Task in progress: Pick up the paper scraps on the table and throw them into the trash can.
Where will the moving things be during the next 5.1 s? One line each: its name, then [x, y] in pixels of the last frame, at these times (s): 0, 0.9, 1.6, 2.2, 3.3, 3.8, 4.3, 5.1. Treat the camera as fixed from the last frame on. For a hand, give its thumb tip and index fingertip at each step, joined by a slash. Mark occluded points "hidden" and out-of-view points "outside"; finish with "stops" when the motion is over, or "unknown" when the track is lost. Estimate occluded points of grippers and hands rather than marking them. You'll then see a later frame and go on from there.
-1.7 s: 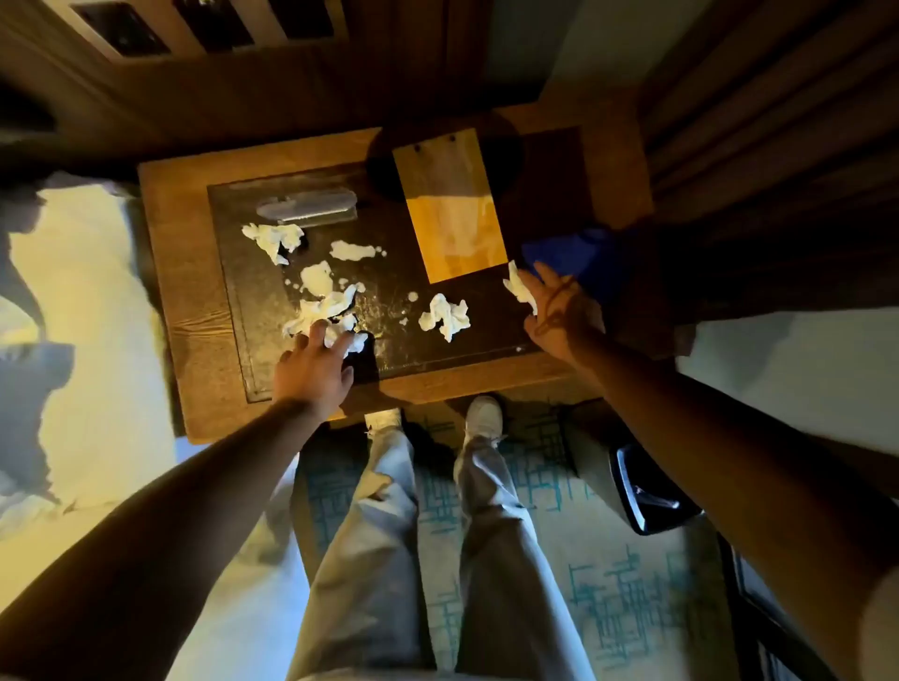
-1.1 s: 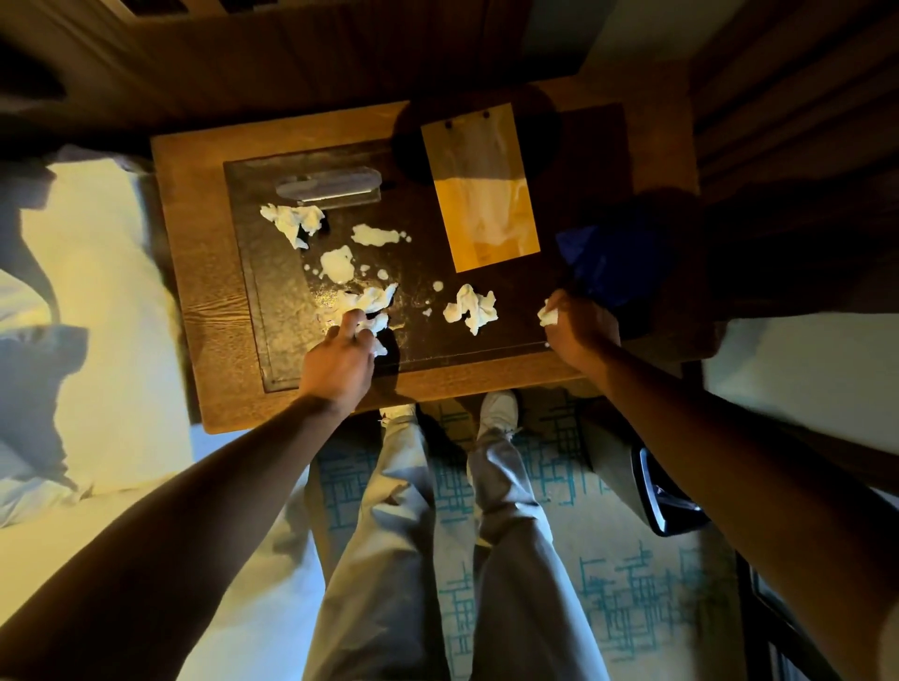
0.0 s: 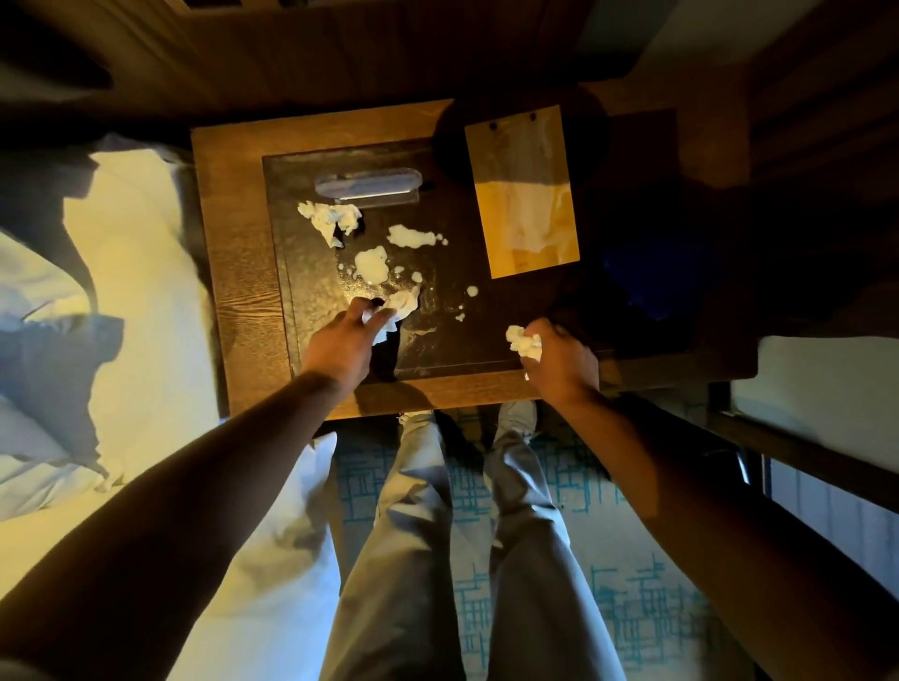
crumpled white paper scrap: [524, 341] [522, 343] [531, 337] [664, 350] [804, 642] [733, 530] hidden hidden
crumpled white paper scrap: [330, 219] [335, 220] [332, 236] [605, 312] [827, 536] [752, 498] [695, 490] hidden
left hand: [357, 349]/[386, 308] [318, 236]/[316, 227] [323, 252]/[322, 217] [595, 330]/[601, 287] [807, 539]/[848, 535] [738, 493]/[752, 490] [697, 478]/[693, 474] [729, 501]/[755, 481]
right hand: [523, 360]/[529, 335] [523, 357]/[530, 335] [527, 343]/[537, 333] [659, 354]/[670, 348] [788, 630]/[798, 641] [724, 532]/[732, 529] [693, 499]/[692, 496] [731, 526]/[771, 521]

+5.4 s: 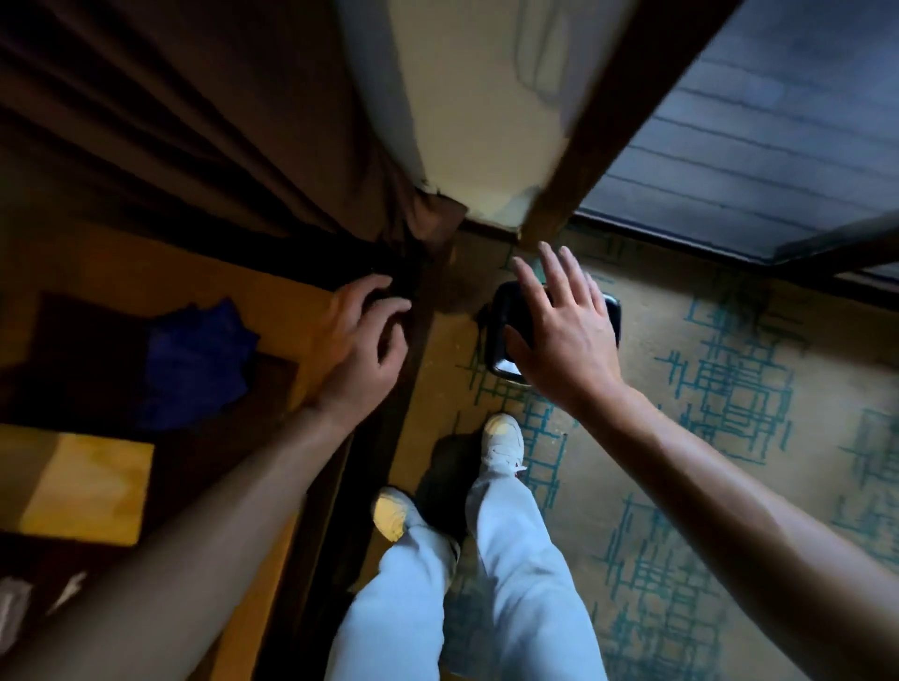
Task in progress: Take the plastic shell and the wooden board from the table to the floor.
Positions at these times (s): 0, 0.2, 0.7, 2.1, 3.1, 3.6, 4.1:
yellow wooden board: [70, 484] [70, 484] [70, 484] [70, 484] [40, 518] outside hidden
left hand: [397, 329]/[401, 307] [222, 417]/[222, 396] outside outside outside outside unknown
right hand: [508, 329]/[522, 260] [396, 366]/[395, 282] [141, 486]/[101, 431] [125, 454]/[123, 444] [73, 504]/[80, 499] outside unknown

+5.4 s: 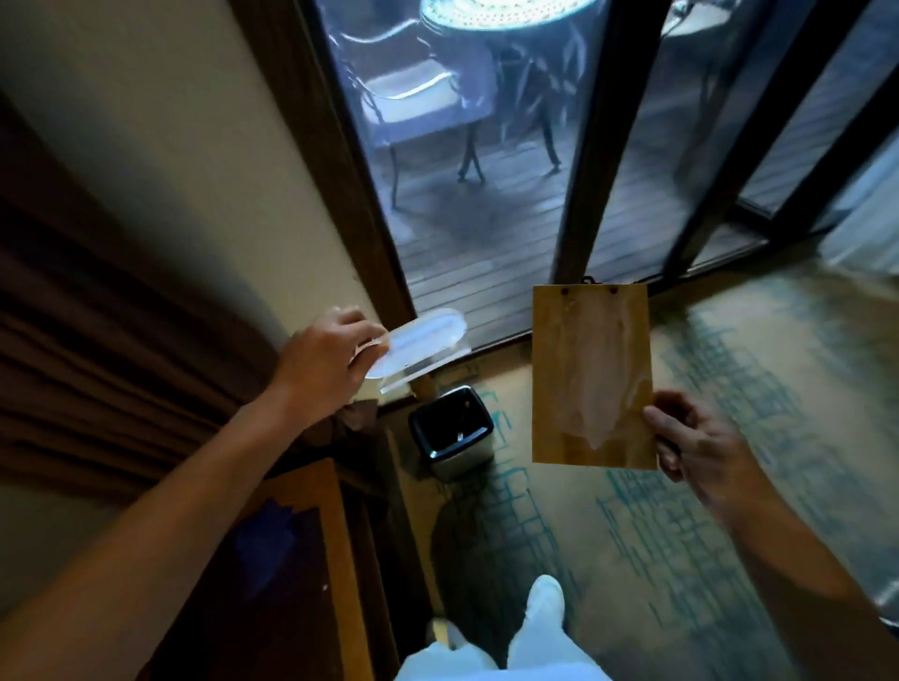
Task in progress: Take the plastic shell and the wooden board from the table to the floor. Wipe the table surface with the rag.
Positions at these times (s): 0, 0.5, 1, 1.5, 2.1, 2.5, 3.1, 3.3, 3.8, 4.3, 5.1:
clear plastic shell: [419, 347] [534, 370] [539, 404] [536, 463] [522, 465] [524, 474] stops
yellow wooden board: [593, 375] [673, 417] [628, 464] [597, 487] [571, 481] [567, 479] stops
left hand: [387, 343]/[386, 343] [519, 357]/[518, 356] [528, 393]/[519, 395] [527, 458]/[520, 457] [515, 463]/[509, 464] [516, 468]/[511, 465] [516, 475]/[517, 466] [534, 468]/[532, 459] [507, 402]/[504, 380] [341, 422]/[330, 405] [199, 659]/[165, 661]
right hand: [642, 410]/[638, 407] [713, 463]/[717, 457] [650, 502]/[652, 495] [613, 516]/[616, 512] [585, 505]/[586, 502] [583, 499]/[584, 497] [579, 496]/[584, 498] [591, 482]/[593, 489] [569, 415]/[580, 402] [441, 390]/[439, 362] [275, 556]/[248, 537]

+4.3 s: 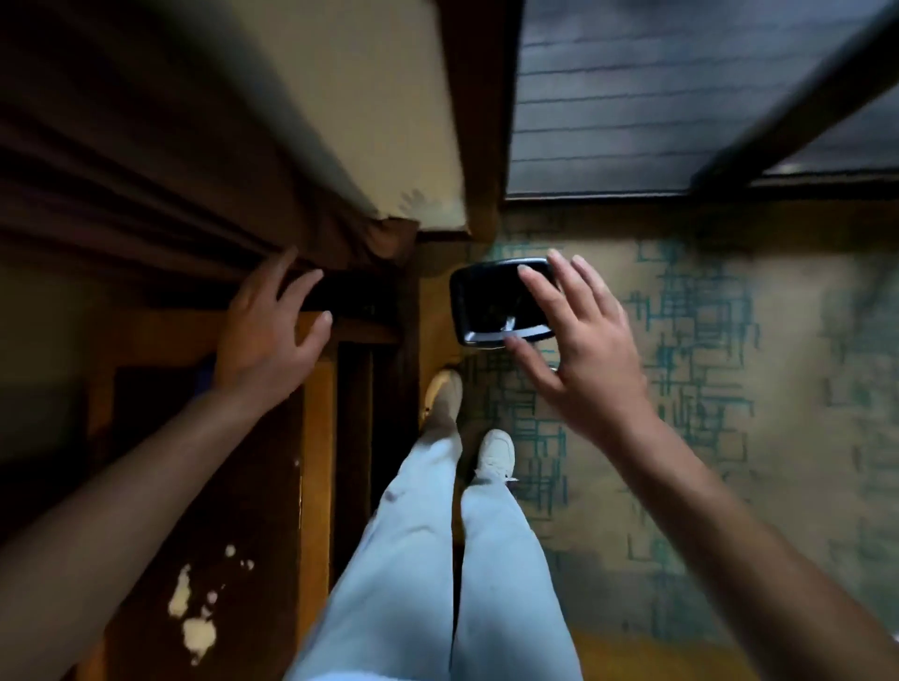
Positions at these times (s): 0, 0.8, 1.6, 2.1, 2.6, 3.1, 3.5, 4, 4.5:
blue rag: [205, 374] [205, 374] [226, 388] [230, 395] [260, 436] [272, 451] [275, 478] [258, 494] [276, 571]
left hand: [326, 310]/[315, 271] [146, 489]/[112, 476] [171, 495]/[132, 474] [169, 496]/[131, 475] [115, 598]/[93, 587] [185, 680]/[143, 665] stops
right hand: [515, 332]/[530, 269] [233, 421]/[203, 386] [230, 401]/[218, 389] [230, 408]/[205, 393] [239, 457]/[244, 430] [261, 486]/[263, 448] [264, 520]/[262, 480] [254, 524]/[227, 499] [281, 605]/[254, 586]

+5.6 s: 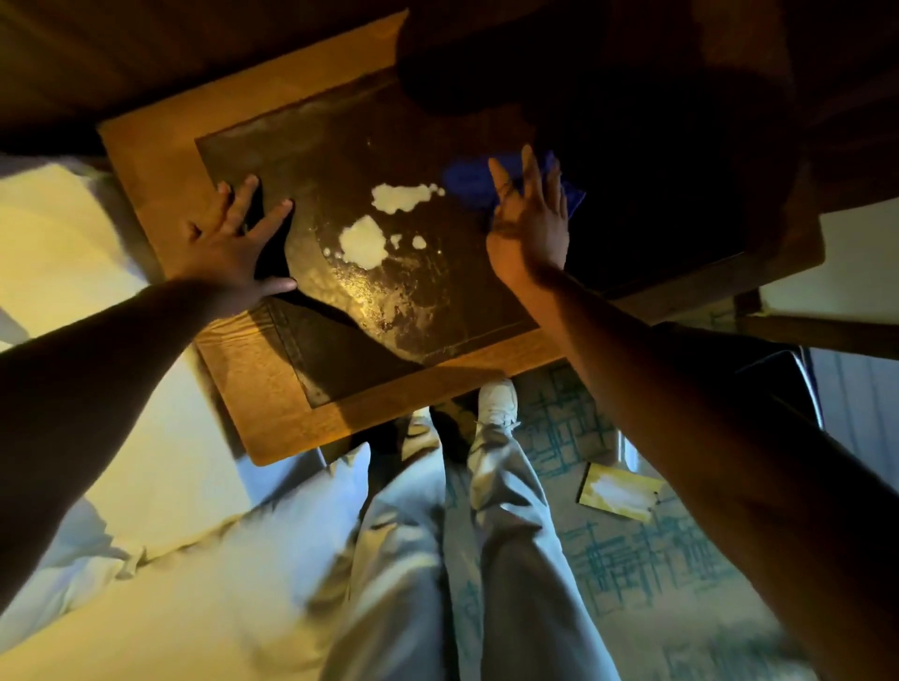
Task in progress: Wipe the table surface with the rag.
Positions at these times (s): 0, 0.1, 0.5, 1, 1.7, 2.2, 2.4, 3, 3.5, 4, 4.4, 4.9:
blue rag: [508, 183] [485, 160] [474, 288] [443, 199] [439, 218] [449, 187] [402, 148] [535, 206] [497, 249] [378, 309] [507, 232] [480, 246]
left hand: [291, 285]/[284, 201] [289, 281]/[282, 197] [286, 287]/[283, 200] [294, 281]/[275, 205] [303, 293]/[277, 206] [304, 293]/[275, 206] [307, 312]/[268, 222] [313, 314]/[269, 221] [309, 335]/[263, 240] [315, 342]/[264, 241] stops
right hand: [506, 216]/[499, 158] [479, 191]/[472, 134] [475, 322]/[467, 274] [427, 239]/[430, 186] [449, 259]/[427, 202] [455, 227]/[441, 172] [404, 188]/[386, 132] [522, 228]/[524, 181] [515, 281]/[490, 235] [396, 339]/[369, 307] [534, 261]/[513, 218] [491, 292]/[479, 250]

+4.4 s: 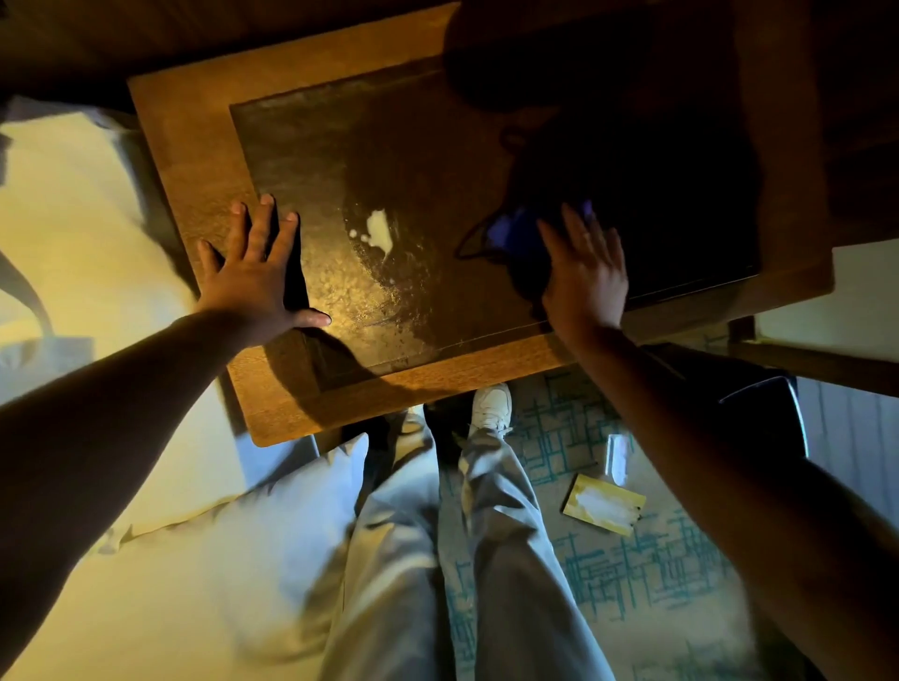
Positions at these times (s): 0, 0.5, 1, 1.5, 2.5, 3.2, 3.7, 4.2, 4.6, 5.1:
blue rag: [537, 233] [508, 245] [394, 277] [470, 235] [516, 228] [460, 262] [496, 233] [479, 230] [442, 79] [406, 317]
right hand: [561, 264]/[545, 220] [515, 291]/[507, 249] [426, 315]/[402, 286] [502, 264]/[485, 234] [560, 241]/[526, 226] [494, 296]/[470, 263] [498, 275]/[505, 246] [493, 248]/[501, 220] [452, 141]/[457, 81] [442, 356]/[414, 325]

